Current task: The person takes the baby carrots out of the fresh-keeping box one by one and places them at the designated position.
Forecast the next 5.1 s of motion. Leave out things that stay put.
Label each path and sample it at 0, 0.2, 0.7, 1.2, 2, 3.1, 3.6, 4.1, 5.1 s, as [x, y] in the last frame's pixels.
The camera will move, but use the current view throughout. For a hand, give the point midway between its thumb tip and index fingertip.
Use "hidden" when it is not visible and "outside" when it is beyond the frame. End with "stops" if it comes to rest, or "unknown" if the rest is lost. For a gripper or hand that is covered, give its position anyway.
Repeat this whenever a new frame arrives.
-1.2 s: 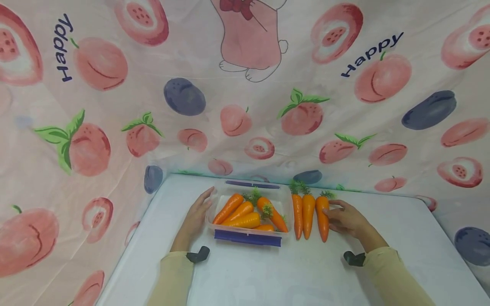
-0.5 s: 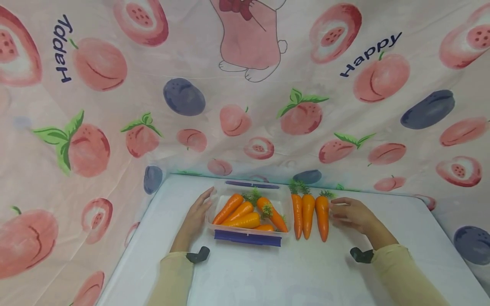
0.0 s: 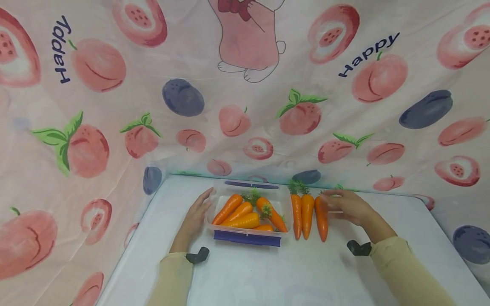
orange carrot with green top: [273, 214] [273, 214] [273, 214] [273, 214] [273, 214] [273, 216] [270, 211] [270, 207] [276, 196]
right hand: [321, 197] [315, 192] [297, 184] [278, 183] [263, 194] [258, 199] [257, 195] [260, 190] [269, 176]

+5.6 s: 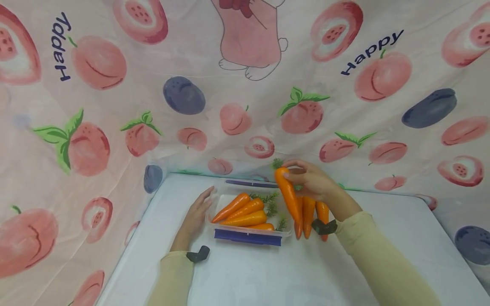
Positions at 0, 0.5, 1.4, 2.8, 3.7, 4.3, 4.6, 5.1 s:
orange carrot with green top: [289, 191] [299, 190] [331, 197] [334, 216] [331, 217] [332, 218] [332, 213] [332, 213]
right hand: [283, 171] [296, 168] [331, 175] [335, 197] [334, 198] [338, 196] [338, 191] [326, 186]

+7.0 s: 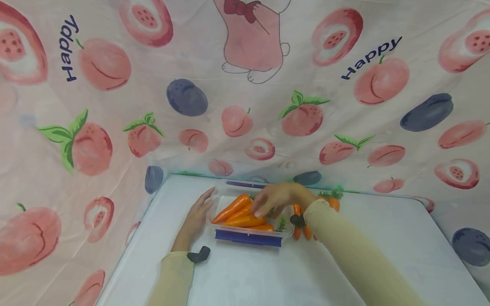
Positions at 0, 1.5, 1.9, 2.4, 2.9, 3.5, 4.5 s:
deep orange carrot with green top: [260, 228] [260, 228] [259, 227] [252, 223] [255, 216] [266, 203] [308, 196]
right hand: [255, 215] [252, 224] [256, 226] [258, 220] [264, 211] [276, 199] [320, 187]

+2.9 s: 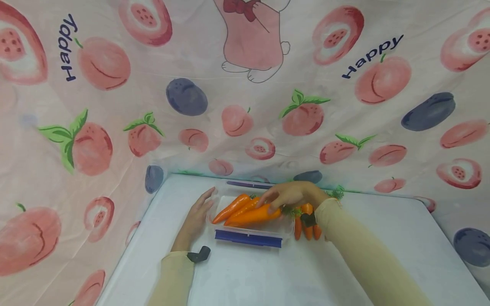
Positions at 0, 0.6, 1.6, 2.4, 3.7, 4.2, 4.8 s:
deep orange carrot with green top: [255, 216] [267, 203] [309, 196] [343, 209] [350, 221] [348, 220] [345, 218]
right hand: [264, 210] [276, 199] [320, 187] [349, 190] [355, 201] [349, 202] [348, 203]

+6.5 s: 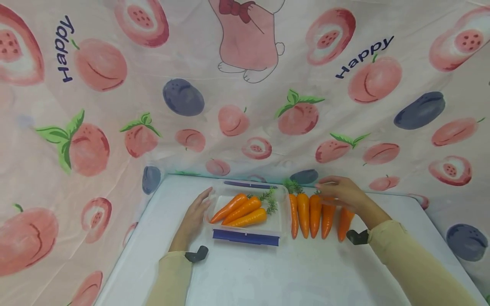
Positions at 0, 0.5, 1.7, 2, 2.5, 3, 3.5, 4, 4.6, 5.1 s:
yellow-orange carrot with green top: [250, 218] [250, 218] [250, 218] [250, 218] [250, 218] [250, 220] [250, 219] [249, 214] [245, 206] [255, 196]
right hand: [316, 184] [293, 181] [260, 198] [257, 202] [252, 207] [252, 210] [252, 210] [252, 205] [254, 190] [263, 182]

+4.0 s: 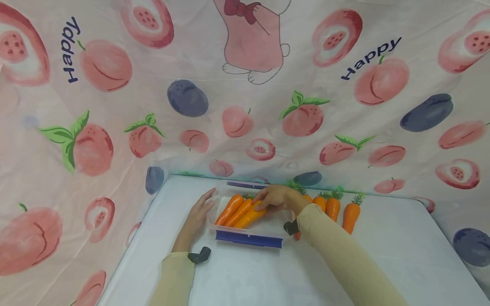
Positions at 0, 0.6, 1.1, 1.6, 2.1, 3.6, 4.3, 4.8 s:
yellow-orange carrot with green top: [252, 215] [248, 207] [258, 197] [270, 193] [293, 191] [359, 205] [372, 213] [367, 219]
right hand: [255, 206] [258, 192] [267, 184] [281, 179] [303, 177] [366, 187] [378, 193] [372, 203]

